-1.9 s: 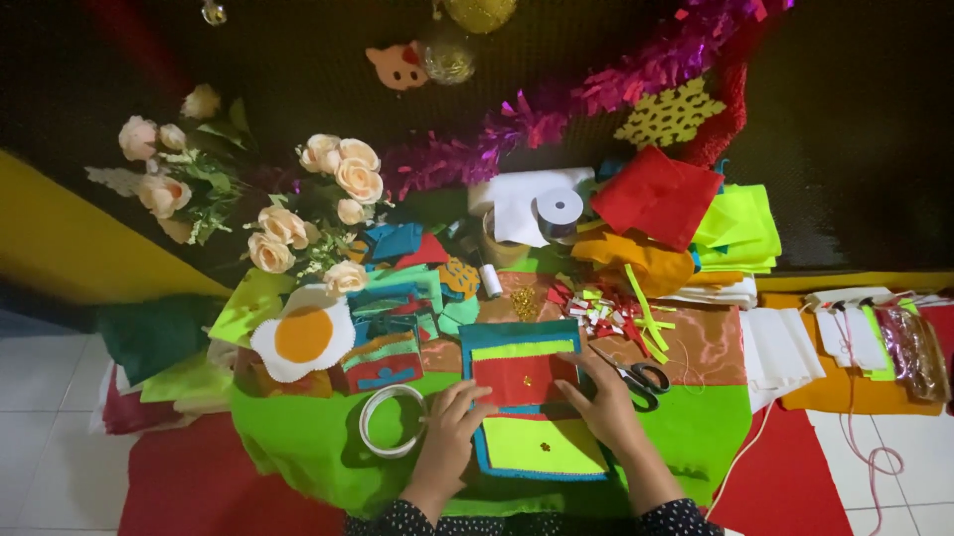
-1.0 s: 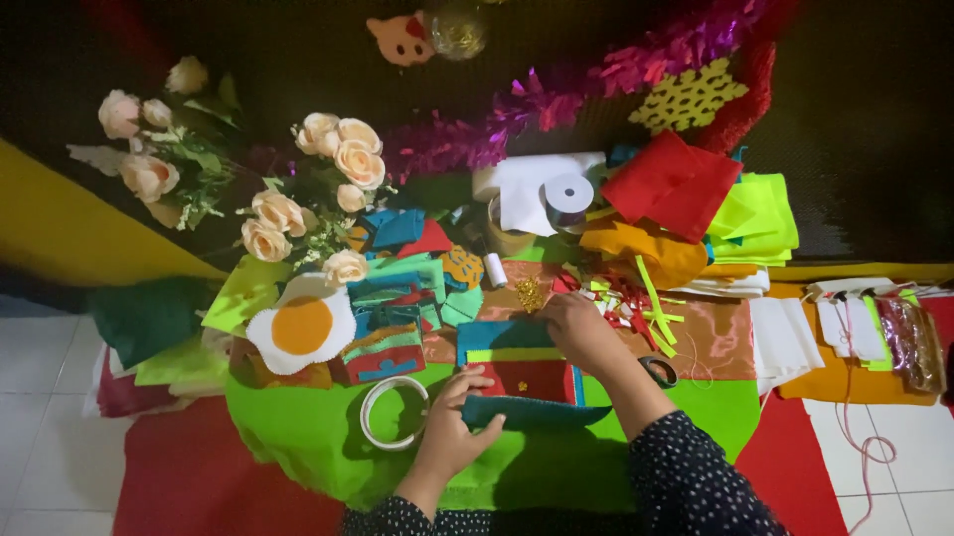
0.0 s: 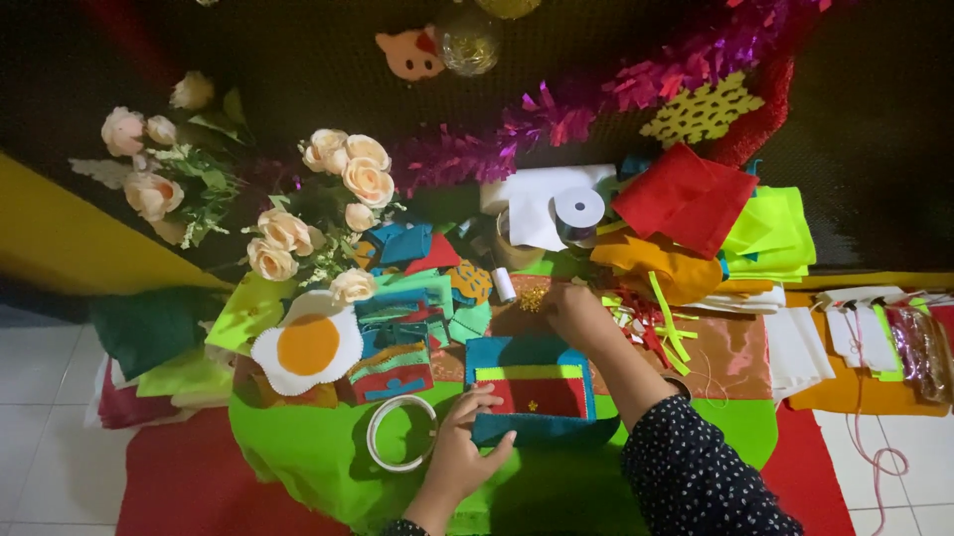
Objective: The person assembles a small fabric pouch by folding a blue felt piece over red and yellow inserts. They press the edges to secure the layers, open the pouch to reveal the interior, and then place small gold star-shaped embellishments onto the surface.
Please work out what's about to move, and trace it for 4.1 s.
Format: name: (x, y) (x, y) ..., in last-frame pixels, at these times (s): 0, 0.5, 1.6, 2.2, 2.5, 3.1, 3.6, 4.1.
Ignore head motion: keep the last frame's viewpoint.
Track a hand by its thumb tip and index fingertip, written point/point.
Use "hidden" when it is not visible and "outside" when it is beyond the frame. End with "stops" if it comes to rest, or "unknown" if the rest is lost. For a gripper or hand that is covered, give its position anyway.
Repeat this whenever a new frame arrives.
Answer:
right hand: (555, 316)/(544, 310) (535, 307)/(516, 285) (538, 310)/(520, 297) (538, 312)/(518, 294) (533, 308)/(520, 298) (535, 313)/(516, 299) (551, 317)/(549, 319) (546, 309)/(529, 292)

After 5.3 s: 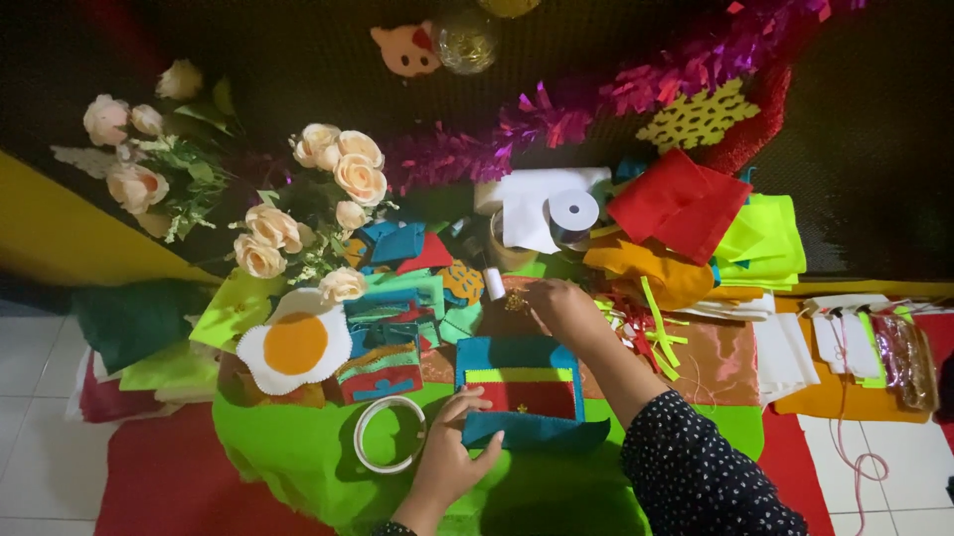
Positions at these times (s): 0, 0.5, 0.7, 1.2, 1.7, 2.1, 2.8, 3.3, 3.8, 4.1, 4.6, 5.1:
left hand: (499, 437)/(491, 412) (500, 436)/(493, 413) (499, 435)/(492, 412) (501, 436)/(494, 414) (501, 437)/(494, 411) (499, 439)/(492, 416) (500, 437)/(493, 413) (499, 434)/(493, 415) (500, 433)/(494, 421) (499, 434)/(494, 422) (498, 435)/(490, 410) (499, 432)/(491, 434)
right hand: (533, 306)/(534, 306) (517, 302)/(509, 290) (524, 305)/(509, 289) (543, 311)/(524, 292) (532, 308)/(520, 288) (535, 314)/(510, 299) (536, 304)/(525, 292) (526, 313)/(510, 294) (536, 302)/(525, 284) (535, 305)/(517, 291) (534, 299)/(527, 292) (536, 301)/(528, 288)

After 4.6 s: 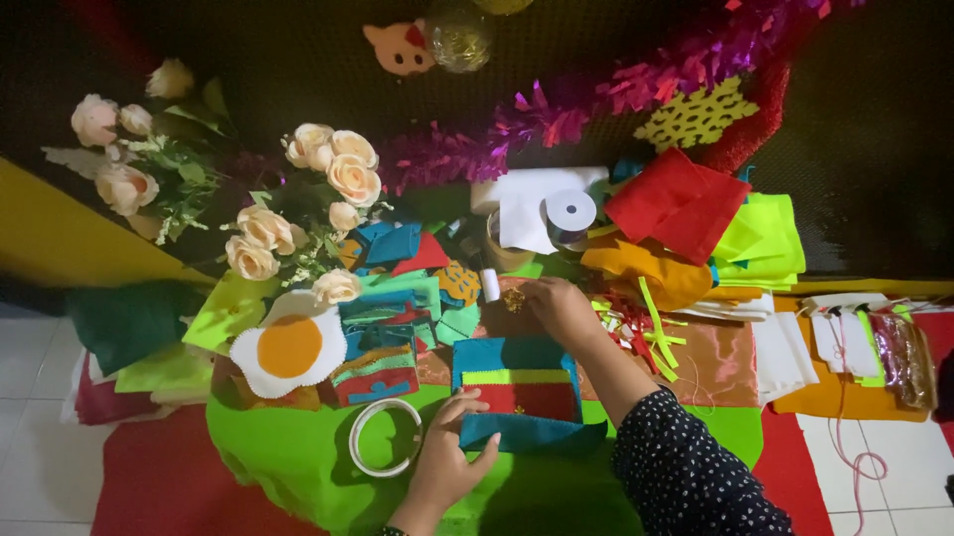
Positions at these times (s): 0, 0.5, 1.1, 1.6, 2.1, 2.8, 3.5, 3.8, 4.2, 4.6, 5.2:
blue felt pouch with red and yellow inserts: (520, 395) (519, 395) (520, 394) (517, 395) (518, 397) (515, 395) (514, 396) (511, 404) (511, 422) (518, 423) (514, 439)
left hand: (496, 440)/(488, 414) (496, 437)/(488, 438) (497, 438)/(489, 423) (489, 439)/(488, 429) (481, 438)/(484, 430) (484, 432)/(477, 429) (490, 438)/(479, 432) (486, 468)/(476, 457) (473, 485)/(469, 443) (476, 471)/(475, 448) (459, 490)/(442, 468)
right hand: (532, 301)/(525, 295) (534, 304)/(527, 290) (533, 305)/(528, 302) (528, 297)/(529, 296) (529, 296)/(531, 296) (546, 315)/(525, 302) (555, 330)/(546, 314) (599, 434)/(585, 415) (601, 475)/(573, 450) (587, 481)/(572, 443) (566, 494)/(571, 494)

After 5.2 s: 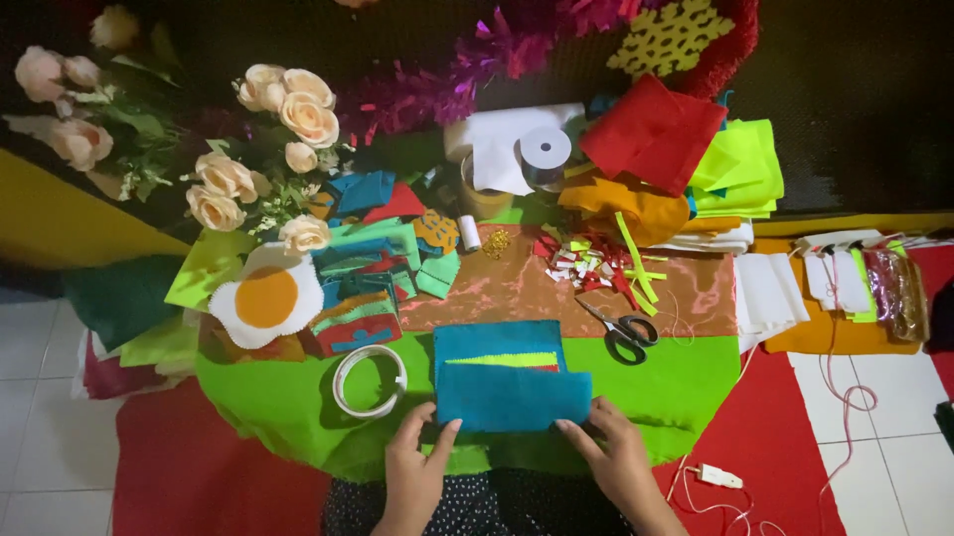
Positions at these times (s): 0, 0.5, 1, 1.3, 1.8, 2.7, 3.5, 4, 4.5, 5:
blue felt pouch with red and yellow inserts: (510, 381) (508, 390) (511, 389) (499, 391) (500, 368) (526, 414) (524, 407) (521, 405) (495, 338) (507, 352)
left hand: (458, 430)/(440, 411) (452, 429)/(440, 432) (451, 422)/(440, 412) (484, 424)/(475, 399) (484, 410)/(480, 400) (487, 440)/(507, 419) (487, 448)/(505, 410) (496, 439)/(510, 401) (435, 352)/(459, 320) (457, 349)/(455, 332)
right hand: (562, 429)/(568, 430) (562, 426)/(566, 435) (567, 426)/(562, 435) (565, 422)/(558, 431) (565, 413)/(572, 406) (573, 440)/(580, 410) (567, 429)/(570, 391) (563, 423)/(560, 401) (543, 387)/(552, 354) (544, 360)/(551, 342)

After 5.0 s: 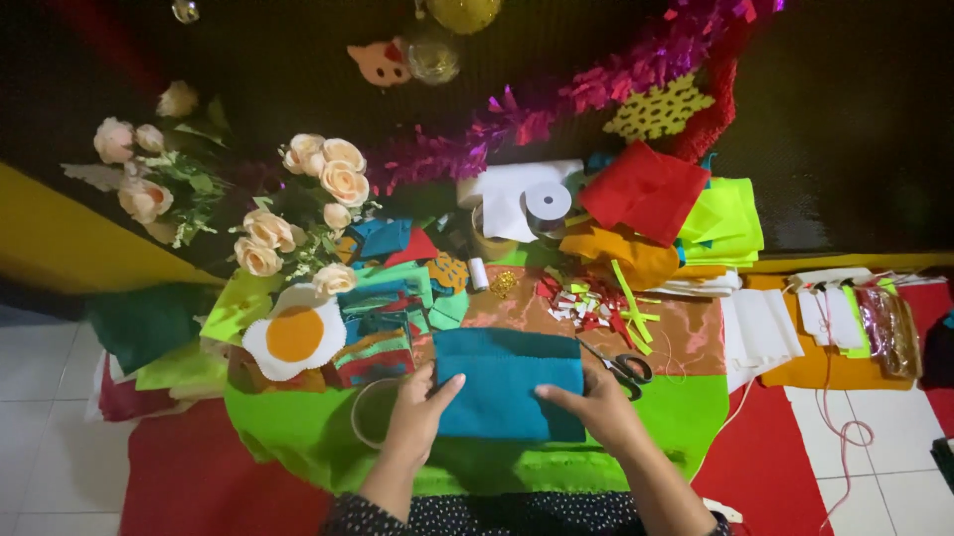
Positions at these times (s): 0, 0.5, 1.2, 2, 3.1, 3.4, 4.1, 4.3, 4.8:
left hand: (461, 383)/(459, 366) (460, 366)/(439, 336) (461, 370)/(440, 325) (477, 352)/(487, 326) (497, 389)/(492, 357) (502, 399)/(501, 356) (498, 405)/(495, 361) stops
right hand: (543, 394)/(550, 376) (548, 359)/(556, 346) (555, 361)/(563, 342) (554, 354)/(531, 326) (551, 379)/(543, 359) (542, 387)/(541, 349) (503, 402)/(509, 351) (504, 403)/(509, 352) (530, 386)/(514, 345)

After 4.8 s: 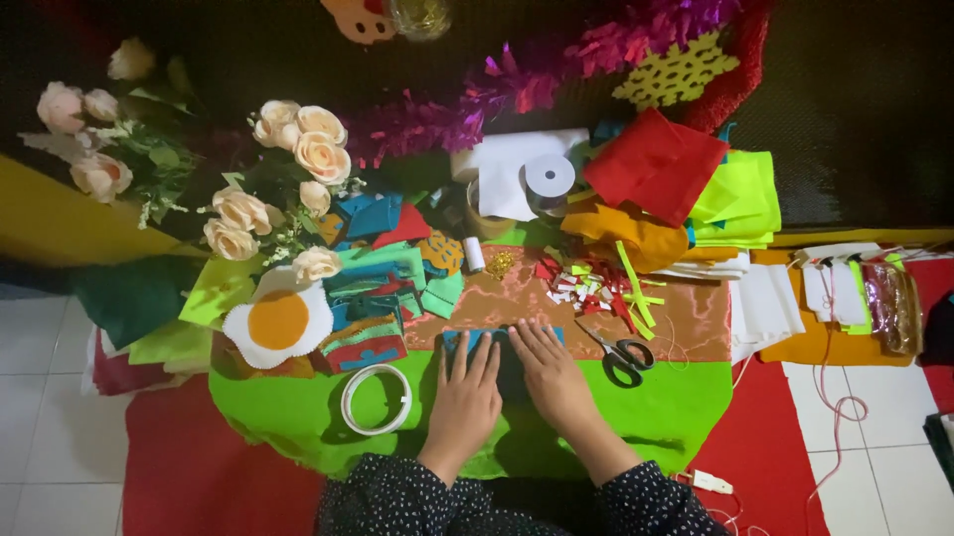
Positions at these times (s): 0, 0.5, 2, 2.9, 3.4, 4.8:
left hand: (496, 385)/(495, 346) (496, 388)/(498, 347) (499, 386)/(497, 344) (489, 369)/(488, 332) (467, 346)/(449, 310) (432, 354)/(444, 340)
right hand: (529, 369)/(513, 327) (527, 367)/(517, 333) (501, 386)/(511, 331) (531, 362)/(541, 322) (548, 343)/(566, 335) (555, 370)/(552, 354)

